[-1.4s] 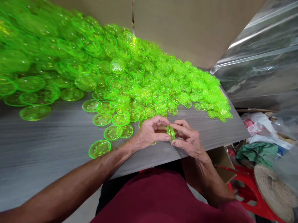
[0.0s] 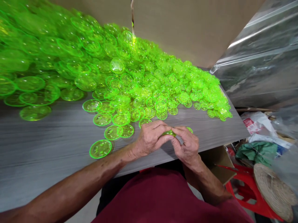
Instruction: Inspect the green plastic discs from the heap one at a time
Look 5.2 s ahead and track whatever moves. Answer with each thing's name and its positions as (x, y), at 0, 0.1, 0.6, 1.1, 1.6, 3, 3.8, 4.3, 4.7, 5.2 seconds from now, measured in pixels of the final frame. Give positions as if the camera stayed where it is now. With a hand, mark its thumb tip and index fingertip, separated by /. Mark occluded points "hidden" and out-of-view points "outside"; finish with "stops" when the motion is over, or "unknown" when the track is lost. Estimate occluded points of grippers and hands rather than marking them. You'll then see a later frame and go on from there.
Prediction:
green plastic disc: (170, 133) (169, 132) (171, 133) (174, 132) (195, 129) (197, 126) stops
green plastic disc: hidden hidden hidden (152, 130) (152, 130) (162, 123) (158, 117) (163, 122) (166, 124) (168, 125)
green plastic disc: hidden hidden hidden (152, 139) (152, 139) (152, 139) (172, 130) (167, 125) (166, 126) (168, 127)
left hand: (174, 136)/(171, 130) (173, 135)/(171, 130) (173, 136)/(172, 132) (158, 114)/(162, 111) (132, 94)/(142, 97) (162, 119)/(164, 118) (156, 112)/(160, 109) (162, 120)/(161, 116) (167, 126)/(171, 117) (168, 129)/(171, 117)
right hand: (172, 135)/(168, 130) (172, 134)/(168, 129) (172, 135)/(169, 130) (178, 132)/(175, 126) (192, 127)/(188, 123) (171, 120)/(167, 122) (180, 126)/(175, 121) (168, 130)/(171, 119) (167, 130)/(172, 118) (167, 132)/(170, 120)

